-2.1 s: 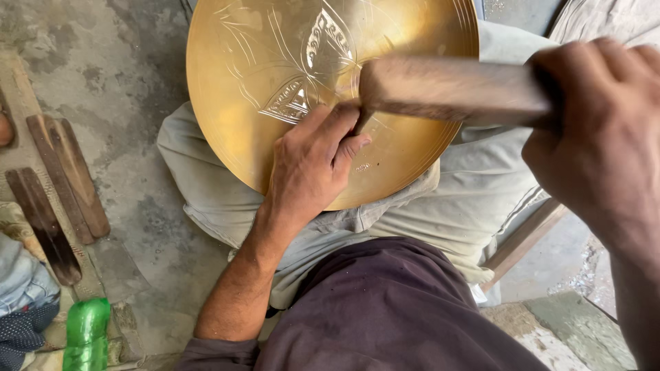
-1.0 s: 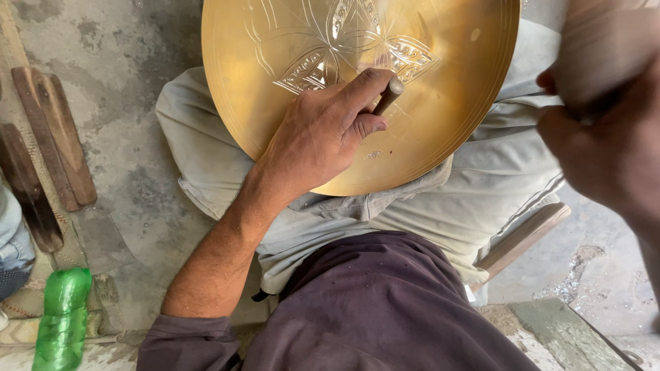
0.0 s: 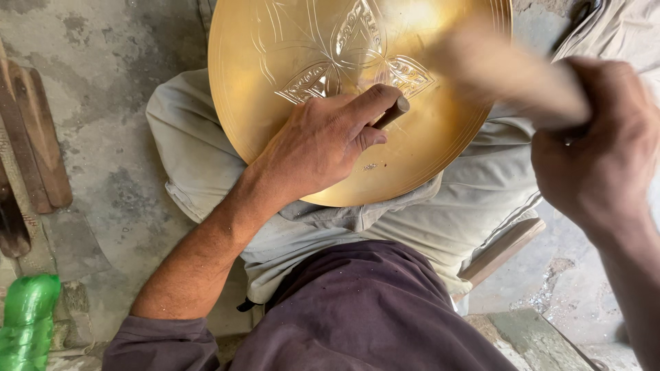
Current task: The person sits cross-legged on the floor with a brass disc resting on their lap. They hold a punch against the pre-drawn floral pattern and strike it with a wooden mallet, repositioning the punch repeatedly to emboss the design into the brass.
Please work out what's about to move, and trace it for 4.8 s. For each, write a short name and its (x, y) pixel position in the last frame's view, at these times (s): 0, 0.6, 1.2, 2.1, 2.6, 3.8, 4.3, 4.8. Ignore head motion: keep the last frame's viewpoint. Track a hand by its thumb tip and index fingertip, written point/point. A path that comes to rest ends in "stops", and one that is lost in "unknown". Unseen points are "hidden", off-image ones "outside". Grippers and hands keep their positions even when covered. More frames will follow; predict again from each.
wooden mallet stick: (547, 91) (532, 113) (516, 126) (556, 121) (498, 142) (553, 92) (562, 106) (586, 108)
metal punch: (389, 115) (391, 117) (378, 126) (376, 128) (372, 129) (365, 117) stops
left hand: (387, 141)/(395, 102) (388, 141)/(390, 108) (379, 146)/(379, 117) (369, 148)/(389, 108) (377, 145)/(386, 117) (371, 136)/(376, 87) (372, 138)/(374, 97) (373, 136)/(381, 92)
right hand: (553, 108)/(567, 73) (559, 120)/(557, 90) (545, 117)/(539, 102) (528, 138)/(558, 106) (532, 145)/(517, 123) (511, 121)/(550, 74) (521, 128)/(546, 98) (529, 142)/(553, 110)

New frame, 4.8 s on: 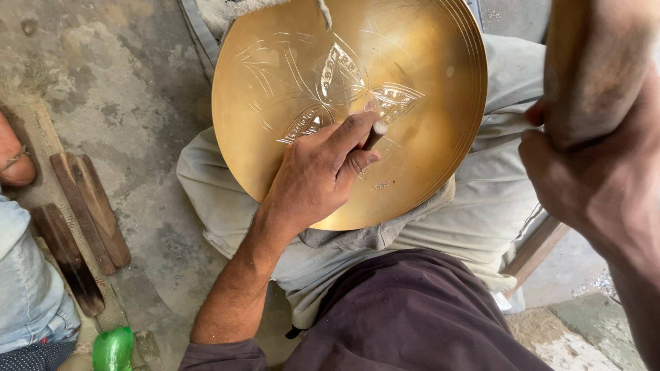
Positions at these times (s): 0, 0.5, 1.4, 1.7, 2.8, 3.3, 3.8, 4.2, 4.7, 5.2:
wooden mallet stick: (593, 82) (535, 129) (535, 143) (556, 137) (421, 83) (434, 84) (424, 86) (443, 99) stops
metal punch: (372, 137) (374, 140) (381, 142) (318, 117) (342, 139) (344, 139) (344, 140) (349, 147) stops
left hand: (379, 154)/(377, 113) (379, 155)/(384, 119) (380, 158)/(390, 113) (345, 130)/(323, 107) (360, 147)/(345, 140) (362, 145)/(343, 147) (360, 147)/(343, 143) (365, 150)/(349, 139) stops
right hand: (541, 127)/(558, 90) (544, 136)/(547, 103) (541, 152)/(550, 120) (540, 155)/(563, 119) (468, 89)/(454, 39) (471, 73)/(460, 47) (471, 84)/(454, 48) (469, 85)/(451, 61) (467, 87)/(451, 63) (461, 79)/(457, 65)

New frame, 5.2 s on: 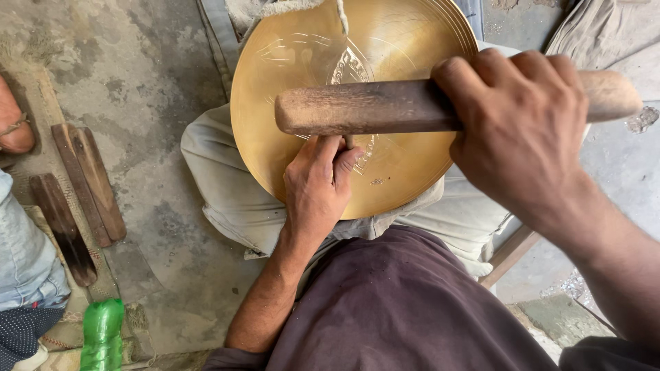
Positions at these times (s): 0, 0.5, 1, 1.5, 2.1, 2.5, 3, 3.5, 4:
wooden mallet stick: (443, 105) (439, 105) (421, 90) (450, 74) (433, 105) (447, 124) (482, 100) (424, 84) (417, 82)
metal punch: (349, 142) (347, 138) (346, 136) (346, 136) (350, 136) (350, 139) (332, 122) (338, 122) (338, 122)
left hand: (362, 148)/(348, 135) (361, 146)/(343, 143) (361, 147)/(347, 137) (359, 147)/(346, 132) (362, 146)/(349, 140) (360, 147)/(349, 133) (347, 134)/(336, 124) (354, 134)/(337, 124) (355, 134)/(340, 124)
right hand: (458, 89)/(455, 76) (467, 99)/(468, 82) (460, 103)/(461, 74) (443, 109)/(461, 71) (475, 123)/(464, 90) (486, 134)/(482, 101) (488, 142)/(512, 118) (460, 89)/(475, 71) (464, 93)/(470, 67)

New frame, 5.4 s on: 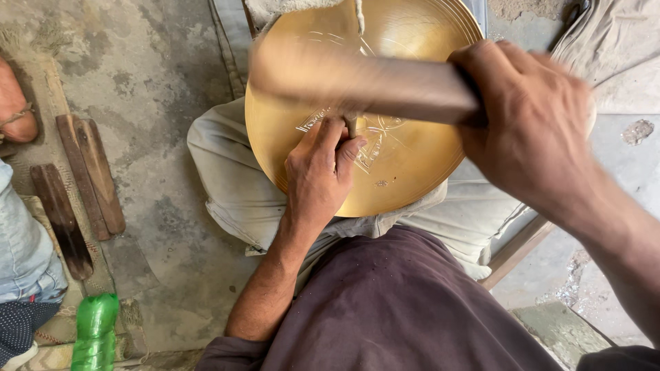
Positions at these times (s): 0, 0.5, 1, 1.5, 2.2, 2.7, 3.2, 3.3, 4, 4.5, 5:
wooden mallet stick: (428, 91) (428, 78) (456, 106) (447, 111) (518, 65) (441, 117) (452, 112) (494, 75) (566, 117) (564, 137) (558, 110)
metal punch: (351, 126) (351, 125) (352, 133) (351, 131) (370, 113) (366, 125) (370, 121) (374, 116) (295, 143) (309, 160) (380, 94)
left hand: (367, 135)/(347, 132) (365, 139)/(350, 123) (366, 141)/(352, 130) (365, 141)/(349, 132) (372, 136)/(370, 102) (372, 138)/(373, 111) (373, 137)/(378, 103) (370, 137)/(371, 104) (312, 150)/(303, 138) (327, 167)/(315, 159) (393, 115)/(385, 81)
right hand: (470, 103)/(470, 66) (448, 103)/(460, 71) (474, 99)/(486, 89) (470, 105)/(483, 89) (449, 126)/(491, 92) (470, 135)/(483, 118) (476, 120)/(491, 103) (460, 131)/(501, 106) (517, 173)/(557, 164) (521, 161)/(531, 162) (511, 153)/(540, 137)

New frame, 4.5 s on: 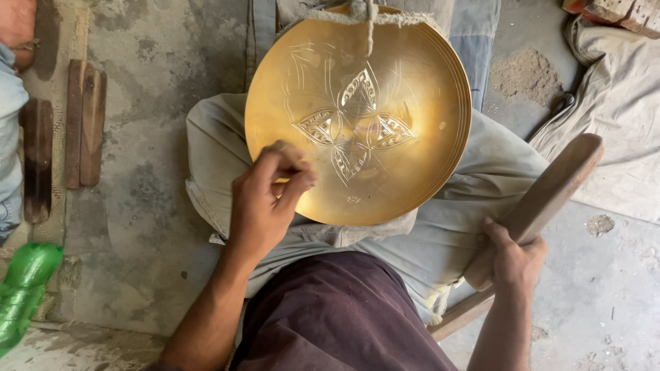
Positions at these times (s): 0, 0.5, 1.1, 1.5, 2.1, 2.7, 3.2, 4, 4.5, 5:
wooden mallet stick: (534, 211) (531, 183) (499, 131) (496, 111) (416, 134) (463, 115) (543, 137) (547, 117) (477, 111) (445, 127)
metal punch: (296, 163) (376, 122) (382, 127) (376, 121) (368, 128) (360, 134) (381, 124) (384, 125) (368, 130) hidden
left hand: (311, 174)/(302, 163) (383, 144)/(383, 111) (388, 142)/(386, 118) (383, 143)/(372, 117) (358, 155)/(345, 167) (381, 147)/(363, 139) (387, 147)/(386, 110) (386, 145)/(382, 120) (379, 149)/(368, 120) (367, 156)/(351, 145)
right hand: (492, 224)/(501, 227) (483, 211)/(512, 205) (534, 141)/(529, 117) (523, 134)/(519, 101) (488, 142)/(450, 107) (524, 155)/(498, 119) (514, 178)/(551, 161) (526, 144)/(523, 94) (530, 125)/(516, 79) (501, 141)/(458, 85)

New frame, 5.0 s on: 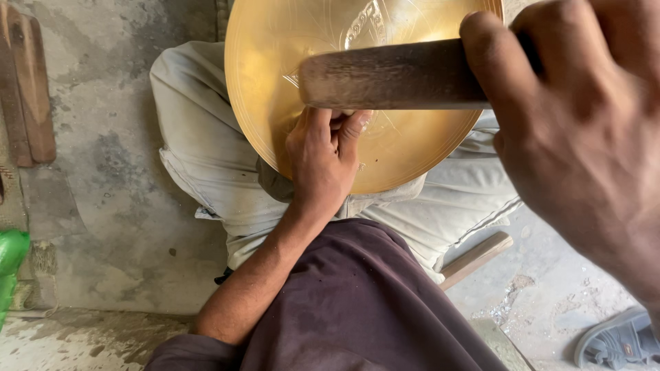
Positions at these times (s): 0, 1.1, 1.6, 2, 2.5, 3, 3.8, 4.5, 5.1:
wooden mallet stick: (469, 74) (511, 64) (539, 139) (596, 84) (528, 87) (529, 89) (489, 84) (422, 97) (521, 104)
metal punch: hidden (359, 99) (401, 89) (380, 87) (379, 97) (384, 93) (340, 122) (363, 111) (381, 103)
left hand: (368, 114)/(349, 102) (378, 115)/(362, 93) (392, 102)/(406, 80) (384, 112)/(380, 84) (381, 117)/(379, 88) (382, 113)/(383, 86) (368, 121)/(351, 117) (346, 140)/(336, 141) (375, 115)/(378, 99)
right hand: (533, 89)/(492, 18) (548, 87)/(536, 55) (556, 150)/(565, 122) (540, 137)/(551, 126) (561, 102)/(556, 70) (540, 103)/(550, 64) (533, 100)/(511, 64) (463, 86)/(442, 43) (548, 117)/(547, 80)

